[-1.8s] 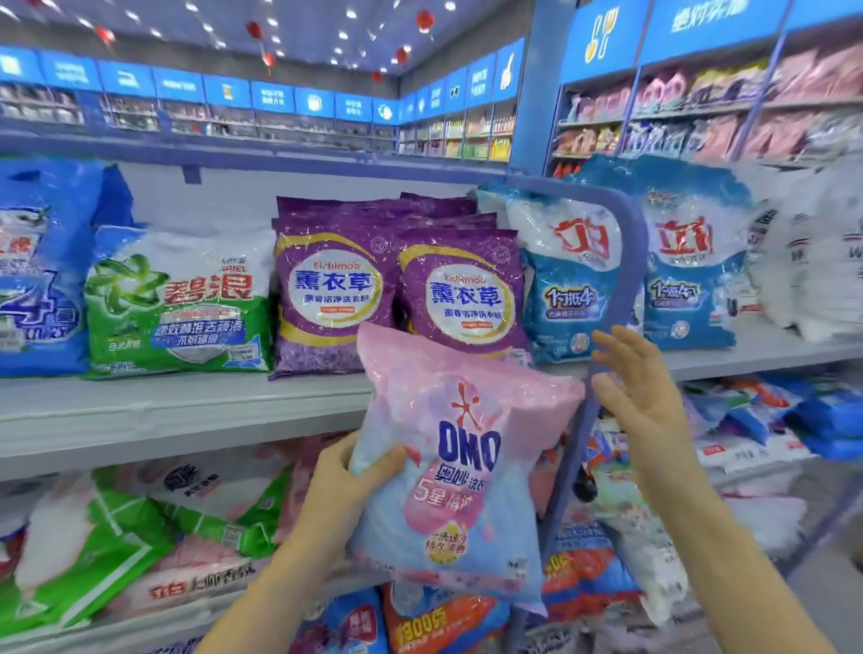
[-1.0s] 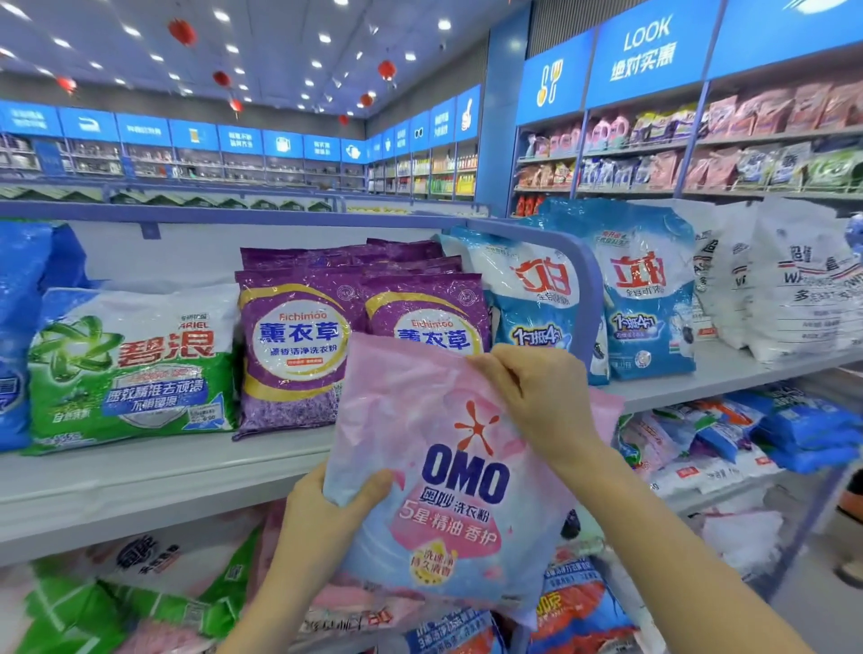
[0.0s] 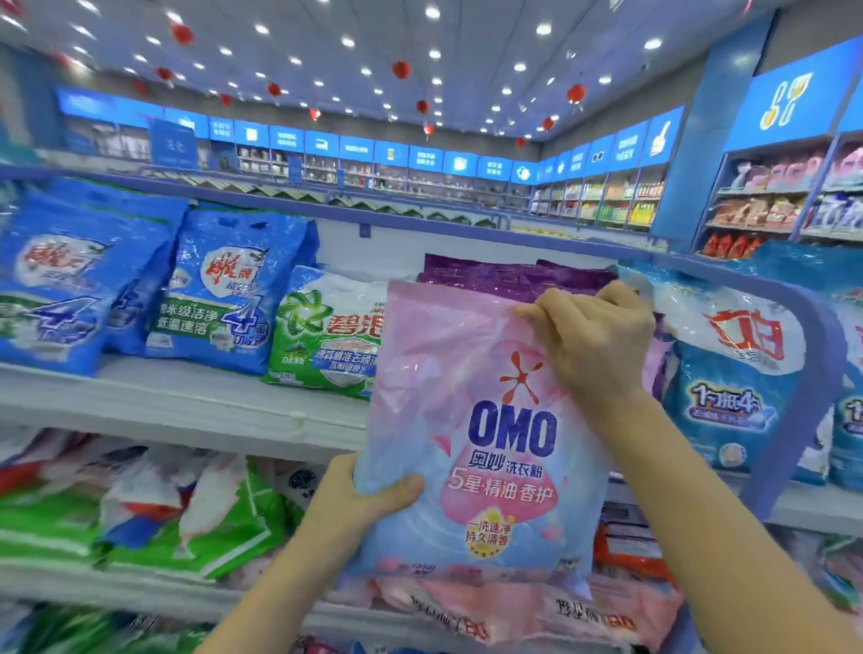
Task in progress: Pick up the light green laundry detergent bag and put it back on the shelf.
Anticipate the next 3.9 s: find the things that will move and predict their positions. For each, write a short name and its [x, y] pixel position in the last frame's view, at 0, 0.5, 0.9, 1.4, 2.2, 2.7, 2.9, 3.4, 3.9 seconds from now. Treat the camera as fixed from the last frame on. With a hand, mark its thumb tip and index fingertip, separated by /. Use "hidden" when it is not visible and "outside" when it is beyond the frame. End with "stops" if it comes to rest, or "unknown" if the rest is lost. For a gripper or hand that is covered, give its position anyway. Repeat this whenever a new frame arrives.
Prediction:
pink and blue OMO detergent bag: [496, 442] [134, 475] outside outside outside outside outside outside outside
left hand: [425, 495]/[430, 471] outside/[14, 573] outside outside outside outside outside outside outside
right hand: [530, 284]/[553, 319] [303, 427]/[330, 374] outside outside outside outside outside outside outside

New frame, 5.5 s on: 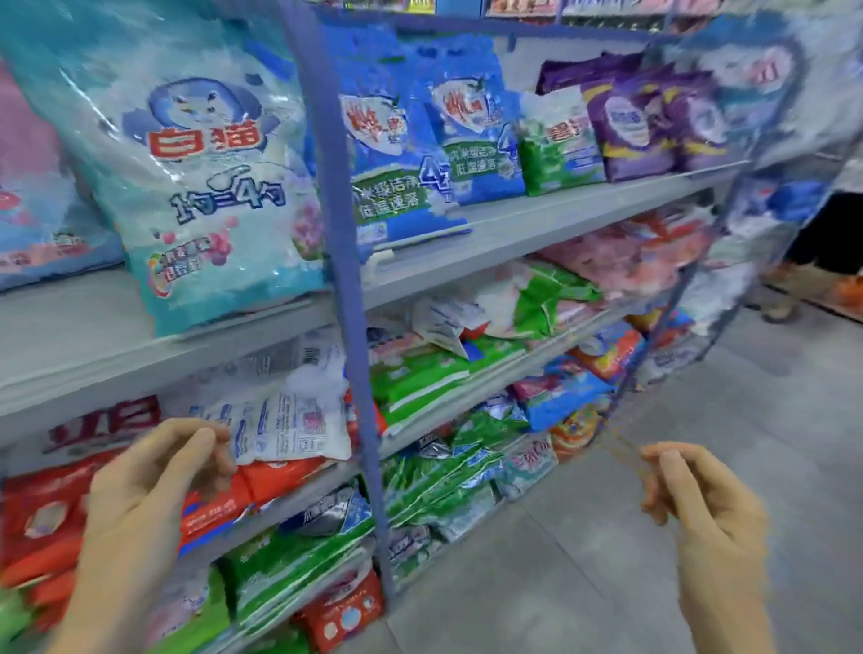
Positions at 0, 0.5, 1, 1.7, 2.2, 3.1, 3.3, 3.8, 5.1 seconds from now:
green and white soap powder bag: [512, 299] [512, 299] [512, 299] [537, 306] [517, 313] [492, 319] [497, 317] [510, 318] [433, 343]
right hand: [668, 452]/[635, 449] [839, 419]/[822, 424] [792, 331]/[780, 332] [705, 255]/[703, 259] [660, 267]/[663, 271] [502, 324]/[482, 343] [503, 312]/[491, 330] [521, 292]/[510, 317] [426, 329]/[424, 325]

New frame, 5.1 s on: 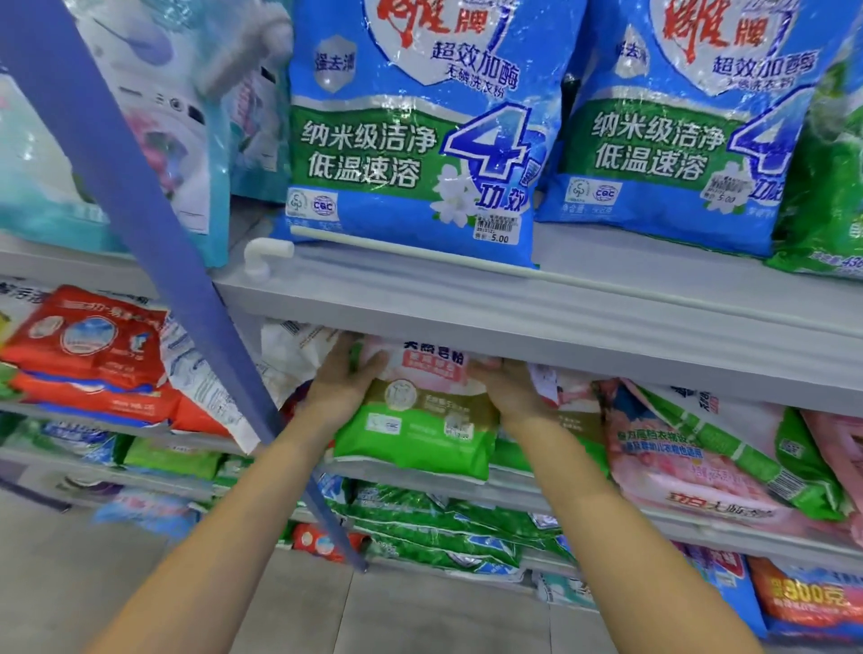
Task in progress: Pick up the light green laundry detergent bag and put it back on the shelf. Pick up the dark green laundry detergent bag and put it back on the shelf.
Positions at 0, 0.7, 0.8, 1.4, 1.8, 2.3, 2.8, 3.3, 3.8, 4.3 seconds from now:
green and white soap powder bag: [423, 398] [424, 391] [418, 382] [432, 381] [431, 382] [373, 388] stops
red and white Liby detergent bag: [550, 384] [550, 384] [550, 384] [550, 384] [544, 387] [663, 451] [671, 526] [620, 546] [547, 540] [392, 528]
left hand: [385, 354]/[367, 332] [407, 350]/[399, 343] [414, 369]/[405, 335] [414, 370]/[402, 340] [417, 390]/[407, 354] [532, 469]/[510, 362] [538, 394]/[547, 412] [484, 429]/[500, 456] [411, 449]/[434, 467] [311, 443]/[349, 462]
right hand: [462, 370]/[460, 363] [442, 346]/[444, 345] [423, 364]/[427, 339] [532, 404]/[501, 351] [566, 381]/[558, 366] [702, 398]/[707, 383] [739, 417]/[701, 417] [675, 415]/[675, 401] [617, 406]/[562, 416] [487, 484]/[473, 465]

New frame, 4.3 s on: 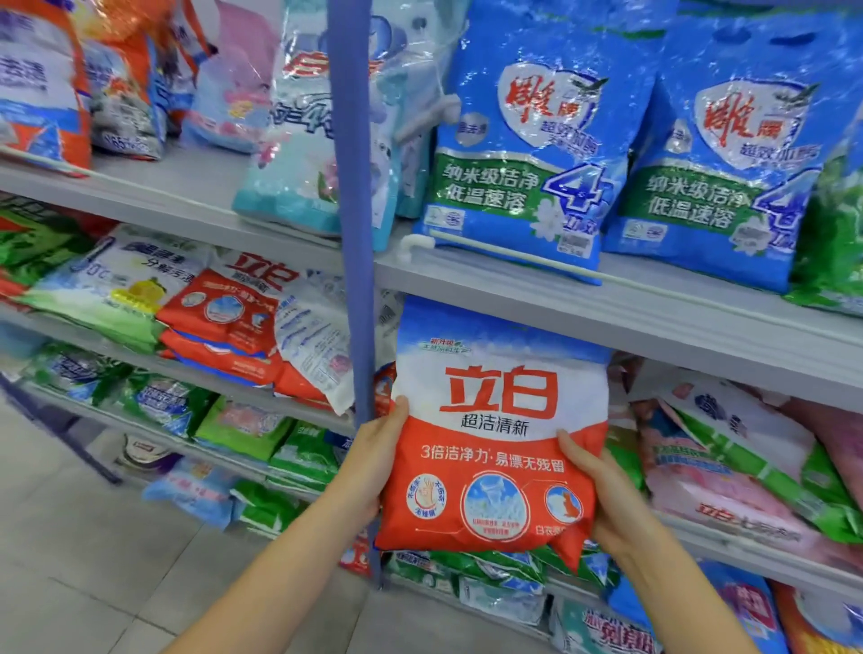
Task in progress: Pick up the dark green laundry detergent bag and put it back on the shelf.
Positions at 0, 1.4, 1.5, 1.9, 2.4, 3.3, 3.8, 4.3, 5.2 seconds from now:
red and white Liby detergent bag: [495, 432] [235, 290] [231, 288] [235, 295] [242, 306] [244, 303] [233, 304] stops
red and white Liby detergent bag: [328, 337] [328, 337] [328, 337] [328, 337] [328, 337] [292, 323] [276, 373] [214, 367] [266, 333]
left hand: [409, 397]/[433, 419] [196, 269]/[194, 259] [194, 275]/[199, 273] [216, 277]/[213, 266] [222, 293]/[225, 266] [203, 306]/[224, 281] [196, 352]/[214, 347] [171, 341]/[219, 347] [235, 280]/[250, 279]
right hand: [548, 442]/[532, 434] [295, 272]/[306, 274] [266, 273]/[292, 274] [262, 331]/[269, 334] [232, 333]/[264, 302] [347, 286]/[333, 299] [308, 360]/[307, 368] [191, 369]/[264, 384] [397, 383]/[391, 373]

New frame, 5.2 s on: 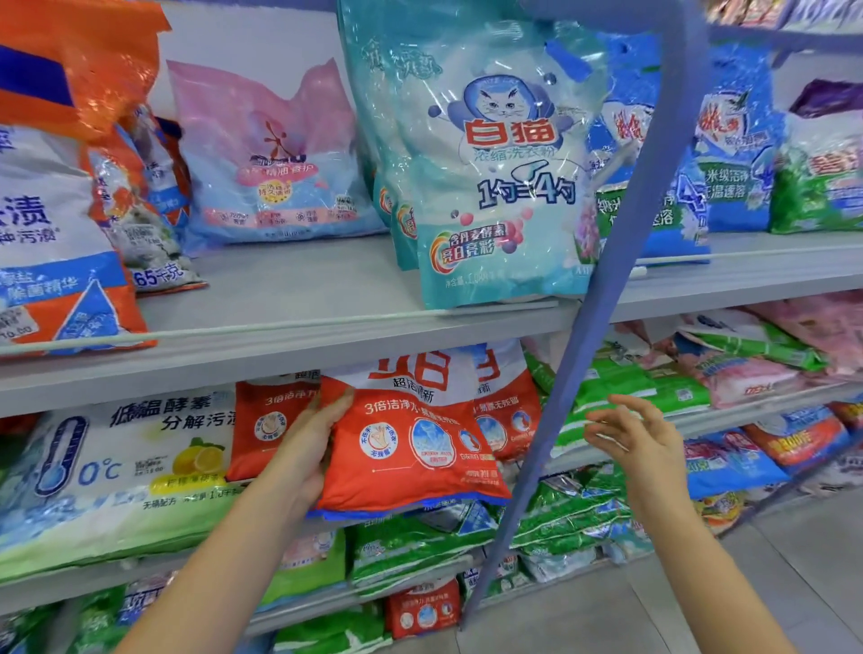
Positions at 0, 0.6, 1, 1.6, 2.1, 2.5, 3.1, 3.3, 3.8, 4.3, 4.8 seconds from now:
red and white Liby detergent bag: [415, 429] [452, 403] [460, 404] [472, 405] [455, 406] stops
green and white soap powder bag: [748, 337] [748, 337] [748, 337] [748, 337] [748, 337] [748, 337] [751, 338] [758, 335] [774, 333] [753, 361] [708, 357]
left hand: [359, 388]/[359, 381] [394, 367]/[385, 371] unknown
right hand: [611, 406]/[603, 400] [552, 356]/[556, 341] unknown

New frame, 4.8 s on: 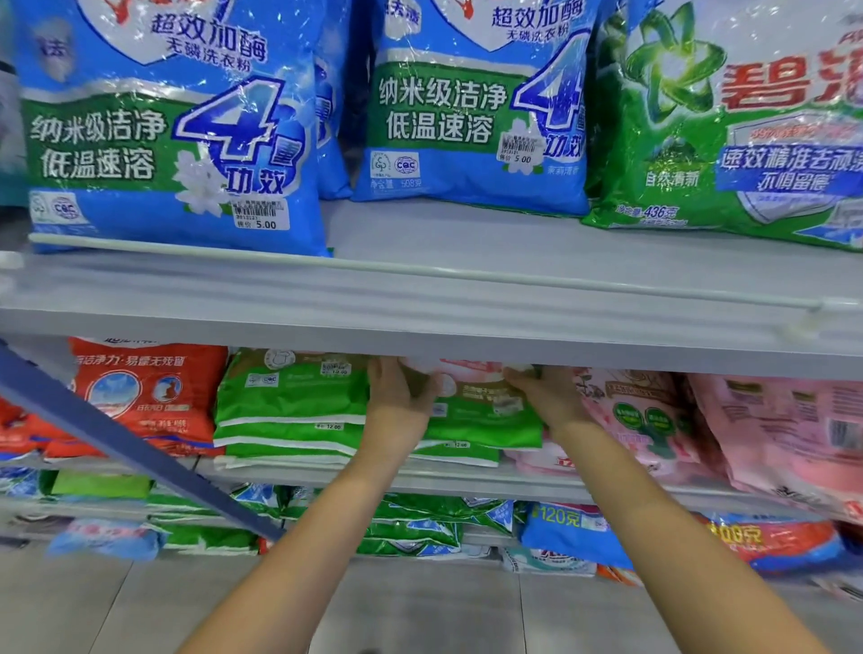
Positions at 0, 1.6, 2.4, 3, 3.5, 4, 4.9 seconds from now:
green and white soap powder bag: [472, 402] [444, 394] [422, 391] stops
pink floral detergent bag: [789, 434] [821, 434] outside outside outside outside [608, 411]
left hand: [440, 376]/[408, 344] [486, 463]/[484, 409] [613, 477]/[606, 445] unknown
right hand: [498, 372]/[504, 377] [706, 450]/[772, 438] [805, 388]/[793, 406] outside outside outside [704, 376]/[689, 372]

